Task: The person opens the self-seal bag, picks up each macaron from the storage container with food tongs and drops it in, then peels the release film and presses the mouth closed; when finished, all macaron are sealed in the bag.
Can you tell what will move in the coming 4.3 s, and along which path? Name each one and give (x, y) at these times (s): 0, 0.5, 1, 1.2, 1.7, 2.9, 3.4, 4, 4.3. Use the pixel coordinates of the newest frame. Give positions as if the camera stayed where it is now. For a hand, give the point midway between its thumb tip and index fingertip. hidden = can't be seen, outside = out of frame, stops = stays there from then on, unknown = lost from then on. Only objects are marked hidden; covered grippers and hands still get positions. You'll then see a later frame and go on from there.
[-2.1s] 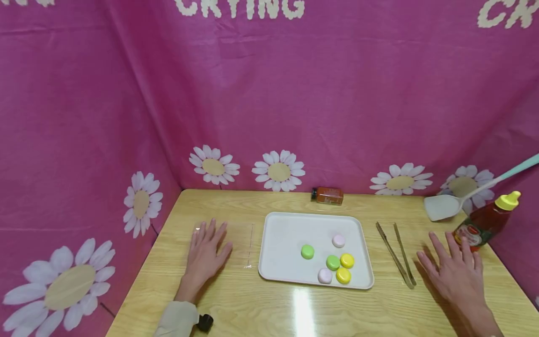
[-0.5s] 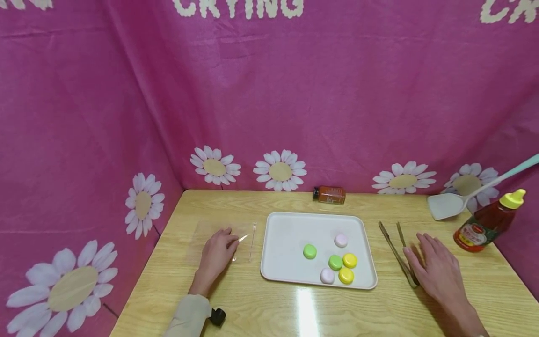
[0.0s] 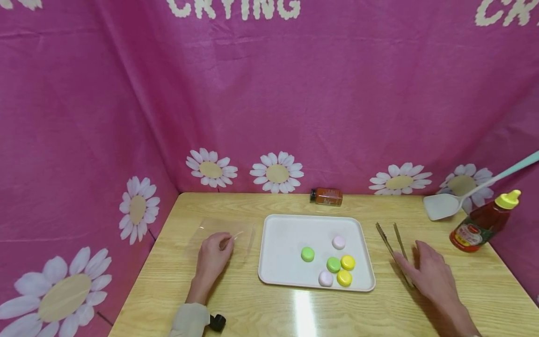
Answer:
metal food tongs: (398, 252) (398, 249) (398, 247) (397, 246) (395, 243) (364, 256) (364, 256) (366, 250) (362, 240)
pale pink macaron: (339, 242) (339, 242) (339, 242) (339, 242) (339, 242) (339, 242) (339, 242) (340, 233) (335, 223)
right hand: (404, 244) (398, 249) (397, 248) (398, 249) (396, 245) (369, 256) (368, 257) (369, 251) (365, 242)

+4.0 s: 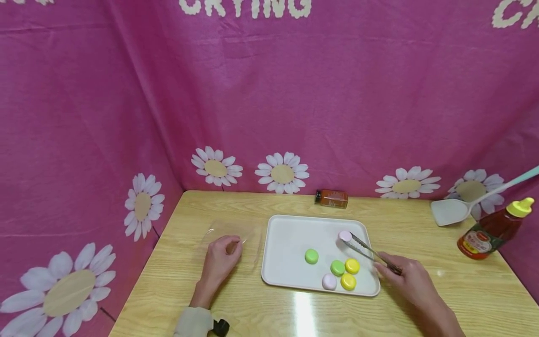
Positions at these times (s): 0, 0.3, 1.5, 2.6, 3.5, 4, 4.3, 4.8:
metal food tongs: (371, 254) (367, 244) (309, 254) (275, 256) (260, 256) (258, 256) (250, 256) (248, 255)
pale pink macaron: (345, 236) (340, 226) (282, 244) (249, 253) hidden hidden hidden hidden
right hand: (375, 255) (371, 245) (316, 255) (282, 254) (270, 258) (269, 257) (262, 259) (260, 258)

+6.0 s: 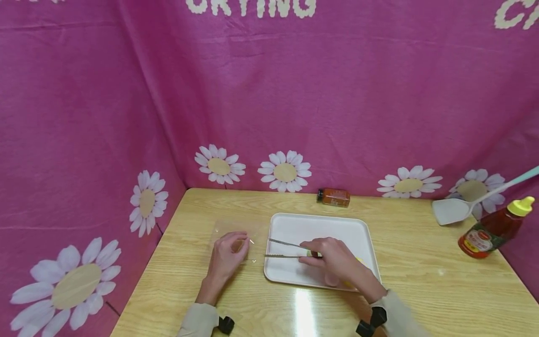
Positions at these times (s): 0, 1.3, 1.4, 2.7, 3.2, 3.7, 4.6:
metal food tongs: (296, 251) (381, 274) (384, 276) (381, 281) (381, 281) (379, 267) (328, 246)
yellow macaron: (353, 264) (353, 264) (353, 264) (354, 264) (355, 262) (352, 250) (300, 235)
right hand: (301, 251) (384, 275) (387, 278) (384, 280) (385, 280) (383, 267) (333, 246)

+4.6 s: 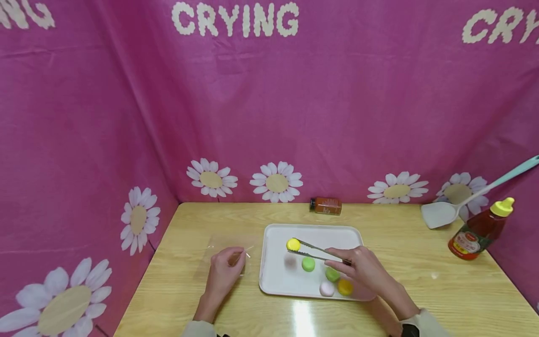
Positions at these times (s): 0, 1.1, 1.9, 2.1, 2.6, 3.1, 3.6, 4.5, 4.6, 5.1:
metal food tongs: (322, 254) (277, 255) (259, 254) (255, 253) (248, 252) (248, 251) (257, 254) (296, 269) (303, 274) (349, 292)
yellow macaron: (293, 244) (252, 252) (234, 247) (229, 246) (222, 247) stops
right hand: (327, 253) (286, 258) (264, 254) (260, 253) (253, 250) (251, 249) (259, 253) (302, 269) (310, 274) (357, 294)

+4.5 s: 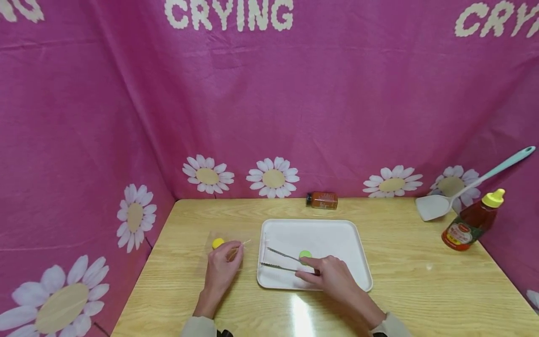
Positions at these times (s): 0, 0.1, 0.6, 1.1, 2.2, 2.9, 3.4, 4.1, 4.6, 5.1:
metal food tongs: (293, 263) (300, 268) (346, 285) (370, 297) (372, 293) (372, 291) (377, 289) (379, 276) (355, 264) (312, 257)
yellow macaron: (342, 279) (342, 279) (342, 279) (342, 279) (344, 276) (346, 274) (349, 271) (349, 258) (326, 251) (286, 249)
right hand: (299, 263) (307, 268) (353, 287) (375, 298) (377, 292) (378, 292) (383, 291) (383, 276) (360, 265) (320, 257)

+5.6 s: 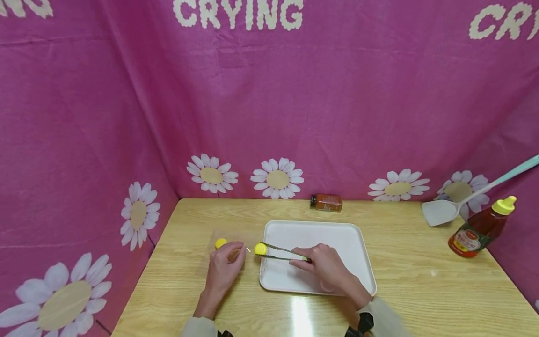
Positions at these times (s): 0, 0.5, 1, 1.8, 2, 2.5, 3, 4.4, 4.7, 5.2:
metal food tongs: (286, 254) (270, 249) (259, 247) (258, 247) (263, 250) (284, 255) (309, 262) (354, 280) stops
yellow macaron: (261, 249) (246, 246) (233, 241) stops
right hand: (293, 255) (275, 250) (264, 247) (265, 249) (271, 252) (290, 258) (315, 262) (360, 280) stops

